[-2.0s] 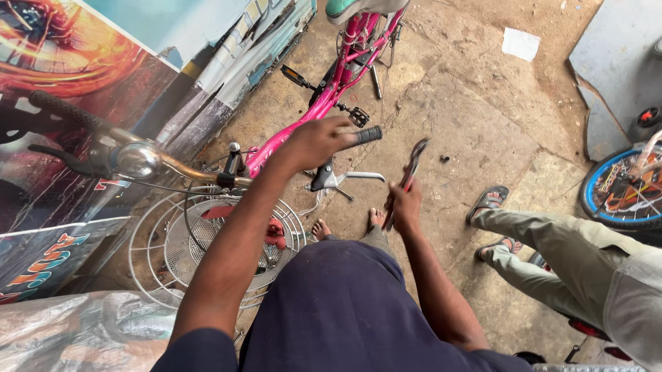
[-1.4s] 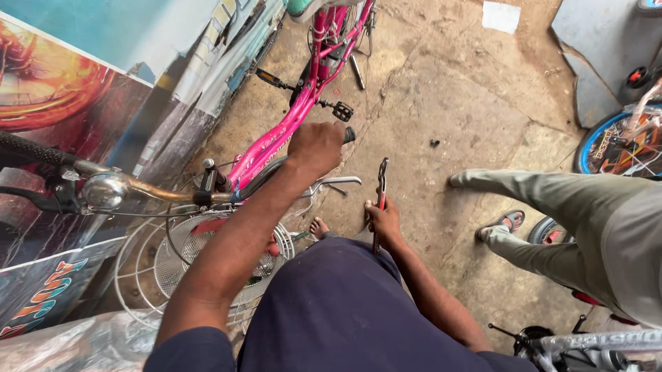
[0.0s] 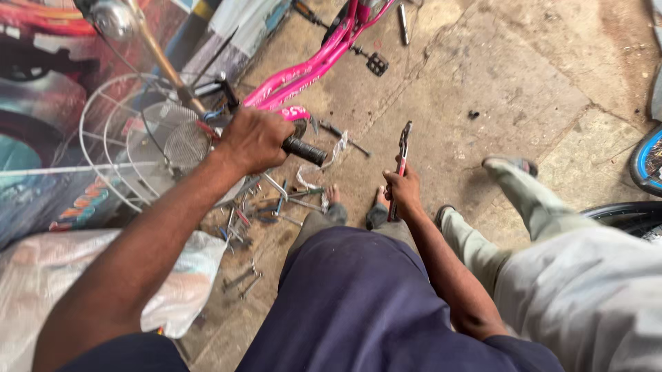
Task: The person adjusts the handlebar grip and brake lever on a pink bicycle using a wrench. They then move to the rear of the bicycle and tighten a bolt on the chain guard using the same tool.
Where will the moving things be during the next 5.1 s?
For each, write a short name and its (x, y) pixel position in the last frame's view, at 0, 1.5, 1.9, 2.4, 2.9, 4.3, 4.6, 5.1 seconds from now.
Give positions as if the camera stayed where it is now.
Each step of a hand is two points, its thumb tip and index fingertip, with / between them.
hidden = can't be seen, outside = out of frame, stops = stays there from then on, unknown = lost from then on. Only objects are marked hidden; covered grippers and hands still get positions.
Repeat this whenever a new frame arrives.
pink bicycle with wire basket: (271, 91) (308, 90) (318, 84) (308, 79) (286, 73) (300, 85) (282, 104) (263, 160)
red-handled pliers: (400, 165) (360, 151) (364, 155) (420, 157) (448, 151) (401, 161) (395, 179) hidden
left hand: (282, 137)/(275, 139) (336, 145)/(337, 100) (344, 150)/(345, 102) (319, 143)/(328, 101) (315, 133)/(315, 84) (301, 137)/(304, 101) (293, 155)/(272, 124) (269, 251)/(264, 247)
right hand: (386, 173)/(397, 157) (351, 168)/(355, 165) (340, 171)/(352, 171) (365, 152)/(366, 147) (420, 159)/(425, 153) (393, 167)/(403, 159) (385, 185)/(389, 190) (386, 146)/(372, 154)

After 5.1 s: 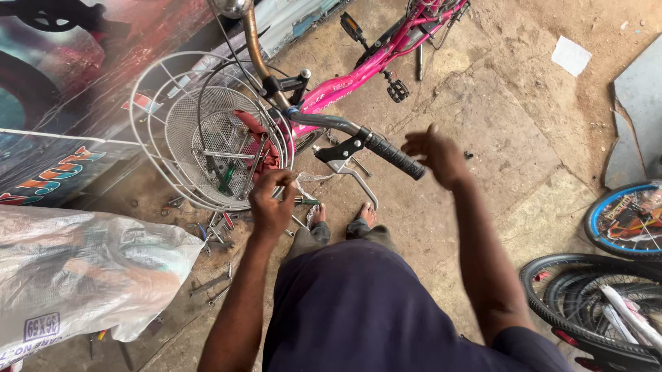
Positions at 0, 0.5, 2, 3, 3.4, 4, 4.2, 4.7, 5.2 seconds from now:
pink bicycle with wire basket: (326, 95) (301, 146) (268, 162) (276, 161) (262, 151) (284, 150) (296, 146) (314, 161) (275, 185)
left hand: (292, 180)/(290, 173) (315, 239)/(318, 231) (301, 261)/(308, 249) (244, 234)/(291, 196) (272, 249)/(294, 235) (320, 258)/(326, 255) (343, 264)/(350, 264) (343, 274)/(349, 273) (336, 278)/(344, 277)
right hand: (429, 130)/(408, 138) (348, 232)/(364, 181) (362, 200)/(356, 186) (343, 205)/(331, 195) (367, 161)/(335, 196) (361, 213)/(348, 226) (366, 198)/(352, 219) (406, 176)/(383, 192) (351, 236)/(344, 251)

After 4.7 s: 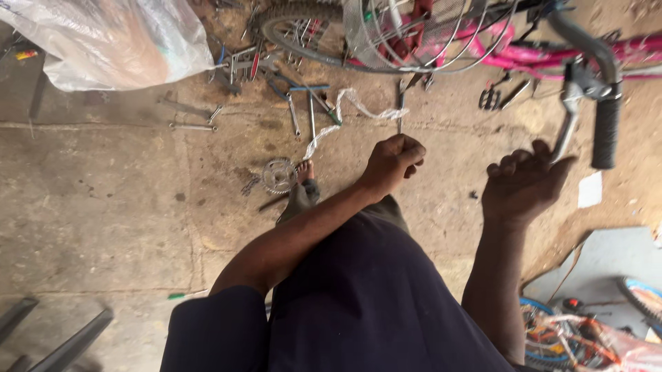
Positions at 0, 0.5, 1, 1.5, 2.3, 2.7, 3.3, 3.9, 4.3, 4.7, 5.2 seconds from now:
pink bicycle with wire basket: (528, 54) (496, 25) outside outside outside outside (523, 64) (503, 29) (512, 27) (535, 53) outside
crumpled red wrapper: (405, 36) (405, 36) (405, 36) outside outside (421, 4) (407, 106) (483, 175) stops
left hand: (420, 152)/(420, 156) (414, 147)/(415, 154) (379, 37)/(378, 47) (363, 4)/(356, 2) (380, 6)/(382, 2) outside (455, 200)/(466, 184) (372, 156)/(359, 149) (373, 138)/(366, 133) (355, 111)/(351, 115) (263, 86)/(245, 72)
right hand: (574, 160)/(538, 147) (485, 141)/(461, 142) (458, 143)/(447, 143) (459, 137)/(454, 129) (477, 132)/(463, 124) (467, 133)/(458, 123) (495, 152)/(472, 162) (461, 142)/(458, 140) outside outside (269, 83)/(264, 73)

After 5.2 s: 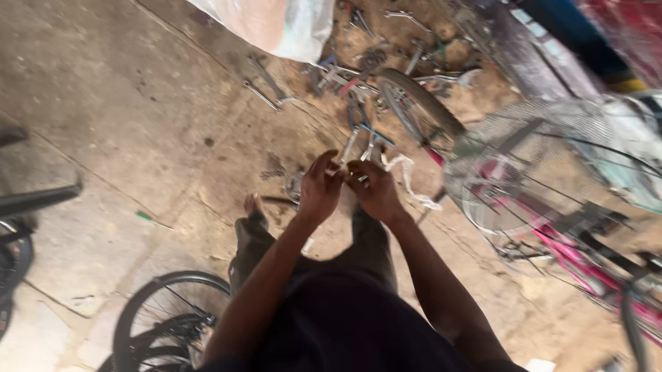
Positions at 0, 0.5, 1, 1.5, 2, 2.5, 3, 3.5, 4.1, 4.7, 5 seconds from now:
pink bicycle with wire basket: (548, 243) (548, 243) (548, 243) (548, 243) (548, 243) outside outside outside outside outside outside
small silver wrench: (289, 101) (289, 101) (323, 70) (366, 158) (444, 253) hidden hidden hidden hidden (613, 360) hidden
left hand: (340, 171)/(333, 149) (313, 171)/(300, 161) (338, 158)/(333, 158) (302, 187)/(305, 184) (432, 187)/(419, 190) outside outside outside outside outside outside
right hand: (347, 175)/(349, 162) (323, 118)/(324, 105) (339, 74)/(331, 64) (365, 148)/(372, 145) (459, 257)/(460, 249) (542, 361)/(552, 352) (578, 371)/(593, 365) outside outside outside outside

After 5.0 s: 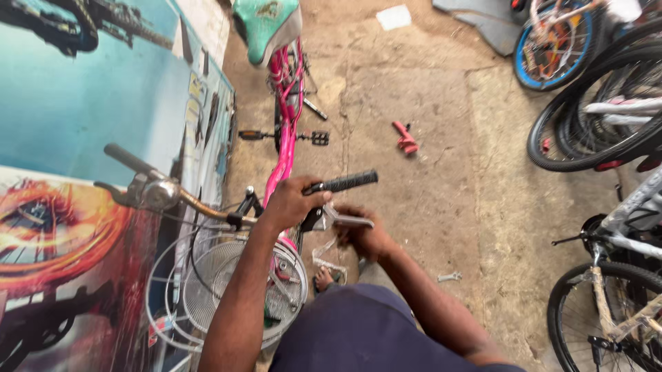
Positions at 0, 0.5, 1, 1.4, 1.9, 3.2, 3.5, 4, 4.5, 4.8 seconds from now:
left hand: (327, 194)/(322, 185) (336, 202)/(323, 174) (337, 203)/(323, 175) (338, 202)/(328, 180) (334, 206)/(327, 194) (325, 219)/(313, 214) (328, 218)/(313, 208) stops
right hand: (340, 220)/(333, 212) (372, 154)/(360, 150) (280, 167)/(272, 174) (302, 224)/(306, 240) (364, 203)/(360, 199) (319, 294)/(313, 286) (326, 241)/(318, 238) (300, 247)/(294, 246) (302, 235)/(296, 230) (302, 234)/(300, 227)

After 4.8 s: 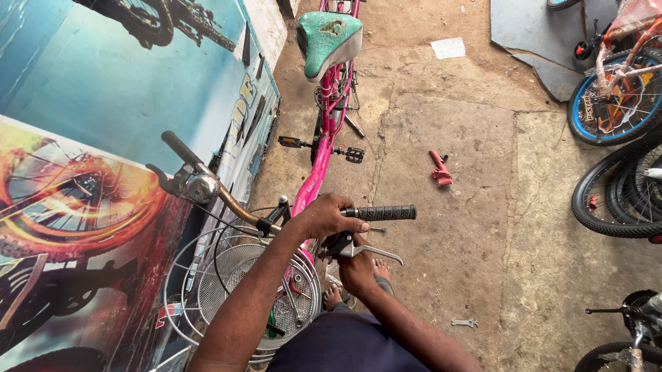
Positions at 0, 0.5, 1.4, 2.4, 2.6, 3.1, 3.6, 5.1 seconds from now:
pink bicycle with wire basket: (308, 190) (309, 184) (315, 183) (312, 178) (307, 185) (304, 175) (310, 182) (304, 188)
small silver wrench: hidden hidden (364, 195) hidden hidden hidden hidden (370, 224)
left hand: (366, 230)/(348, 227) (367, 226)/(359, 212) (370, 221)/(368, 207) (368, 216)/(353, 204) (370, 213)/(355, 203) (362, 196)/(355, 198) (355, 188)/(350, 190) (354, 185)/(348, 192)
right hand: (337, 247)/(335, 241) (354, 247)/(347, 232) (368, 150)/(360, 146) (325, 210)/(319, 218) (327, 234)/(329, 255) (342, 228)/(346, 211) (366, 221)/(358, 216) (362, 213)/(368, 223)

